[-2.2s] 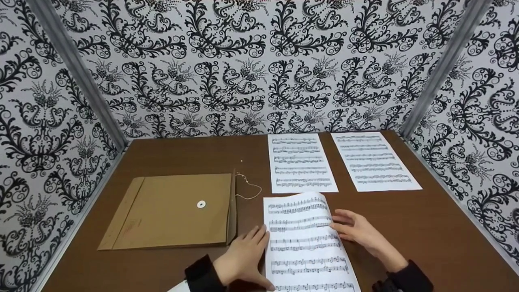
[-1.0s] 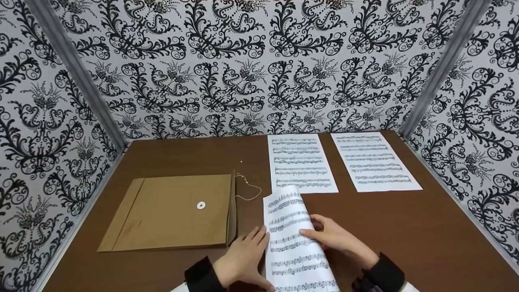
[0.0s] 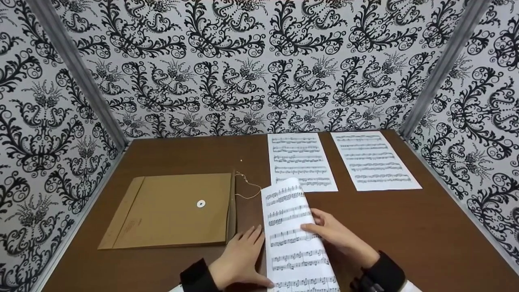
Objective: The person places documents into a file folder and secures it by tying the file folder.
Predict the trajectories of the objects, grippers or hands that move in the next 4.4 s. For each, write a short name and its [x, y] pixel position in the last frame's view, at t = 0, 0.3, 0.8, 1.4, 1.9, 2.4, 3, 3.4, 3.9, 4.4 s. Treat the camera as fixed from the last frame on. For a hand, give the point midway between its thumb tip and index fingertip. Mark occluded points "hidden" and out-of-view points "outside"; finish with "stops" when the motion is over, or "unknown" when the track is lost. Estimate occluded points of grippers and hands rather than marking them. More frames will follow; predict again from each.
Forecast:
sheet of printed music: [294, 237] [296, 231] [296, 229] [291, 223] [285, 217] [279, 209] [278, 221] [276, 226] [276, 231] [277, 225]
left hand: [272, 259] [276, 262] [279, 259] [271, 242] [261, 228] [248, 219] [239, 223] [238, 228] [238, 231] [236, 226]
right hand: [302, 221] [306, 214] [307, 211] [306, 208] [306, 205] [313, 197] [326, 193] [322, 202] [319, 211] [323, 211]

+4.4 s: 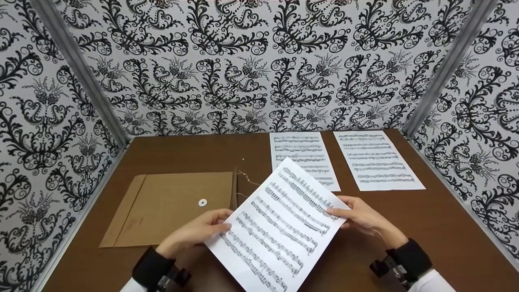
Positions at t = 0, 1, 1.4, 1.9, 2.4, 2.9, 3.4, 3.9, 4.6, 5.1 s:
sheet of printed music: [279, 225] [287, 209] [286, 207] [284, 207] [280, 211] [279, 215] [279, 216] [281, 217] [282, 204] [287, 195]
left hand: [238, 226] [238, 220] [247, 222] [243, 213] [236, 209] [236, 212] [235, 213] [238, 212] [225, 207] [231, 208]
right hand: [325, 211] [338, 207] [336, 208] [332, 210] [326, 218] [328, 206] [321, 206] [318, 210] [314, 199] [319, 188]

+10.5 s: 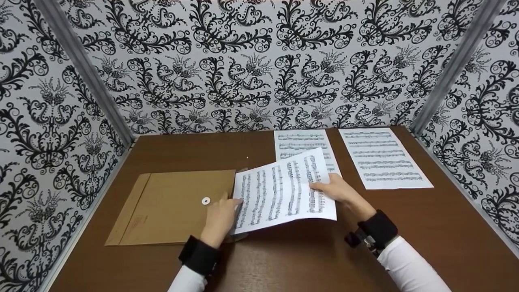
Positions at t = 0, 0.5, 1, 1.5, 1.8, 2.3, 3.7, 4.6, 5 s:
sheet of printed music: [281, 193] [274, 194] [264, 196] [259, 199] [258, 199] [257, 200] [252, 201] [249, 201] [248, 201]
right hand: [310, 186] [302, 187] [295, 190] [285, 191] [282, 193] [277, 193] [257, 195] [250, 194] [248, 193]

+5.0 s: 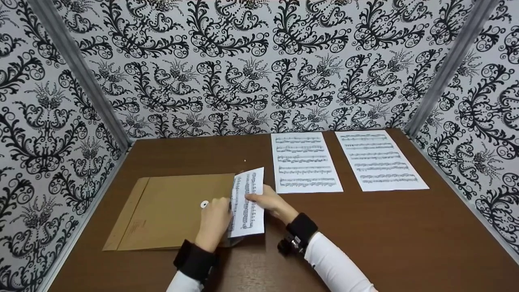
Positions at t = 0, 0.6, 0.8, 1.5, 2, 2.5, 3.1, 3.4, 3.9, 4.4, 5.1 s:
sheet of printed music: [246, 204] [243, 205] [241, 204] [240, 205] [239, 206] [238, 206] [235, 206] [233, 206] hidden hidden hidden
right hand: [246, 196] [242, 194] [240, 193] [247, 197] [247, 204] [244, 205] [238, 210] [234, 209] stops

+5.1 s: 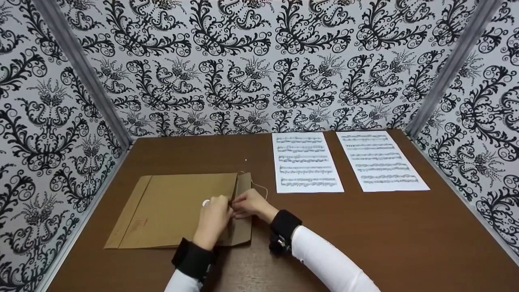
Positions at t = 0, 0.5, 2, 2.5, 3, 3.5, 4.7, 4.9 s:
sheet of printed music: [305, 161] [305, 161] [305, 161] [305, 161] [305, 161] [305, 162] [305, 180] [306, 184]
left hand: [230, 209] [231, 212] [252, 213] [266, 216] [277, 219] stops
right hand: [233, 209] [240, 211] [295, 198] [321, 190] [325, 193] [326, 196] [331, 219] [332, 225]

